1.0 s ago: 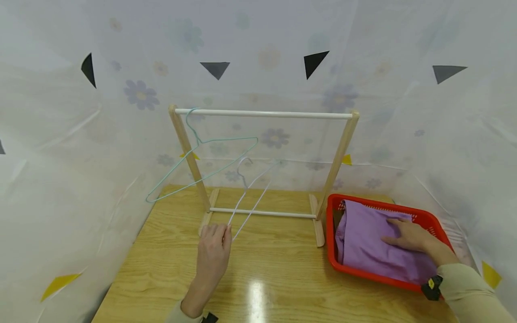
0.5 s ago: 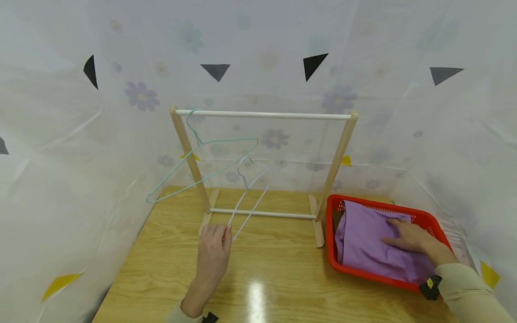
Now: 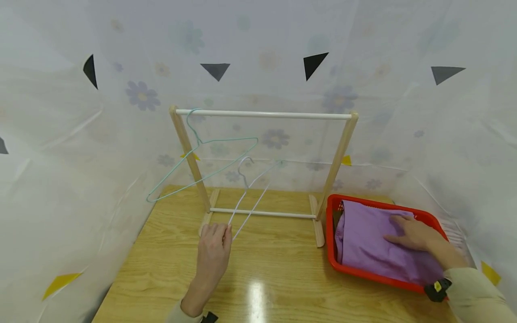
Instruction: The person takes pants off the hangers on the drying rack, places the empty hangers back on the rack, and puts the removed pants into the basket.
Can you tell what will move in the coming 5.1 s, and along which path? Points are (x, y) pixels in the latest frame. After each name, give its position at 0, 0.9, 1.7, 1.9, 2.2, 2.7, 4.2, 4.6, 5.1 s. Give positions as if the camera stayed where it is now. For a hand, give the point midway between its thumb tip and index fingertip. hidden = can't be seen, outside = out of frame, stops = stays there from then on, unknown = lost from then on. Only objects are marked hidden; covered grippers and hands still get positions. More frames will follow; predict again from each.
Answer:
right hand: (391, 228) (405, 242) (401, 260) (398, 261) (398, 261) (397, 256) (352, 222) (348, 222) (344, 225)

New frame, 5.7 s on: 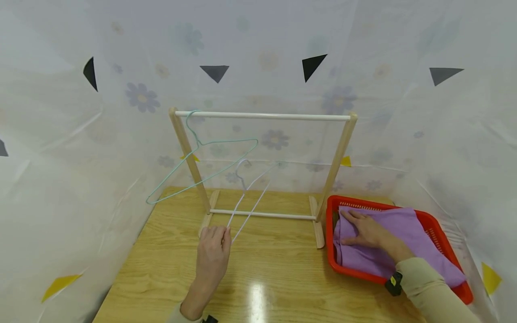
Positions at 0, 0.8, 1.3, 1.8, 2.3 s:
right hand: (343, 227) (348, 218) (350, 201) (344, 190) unknown

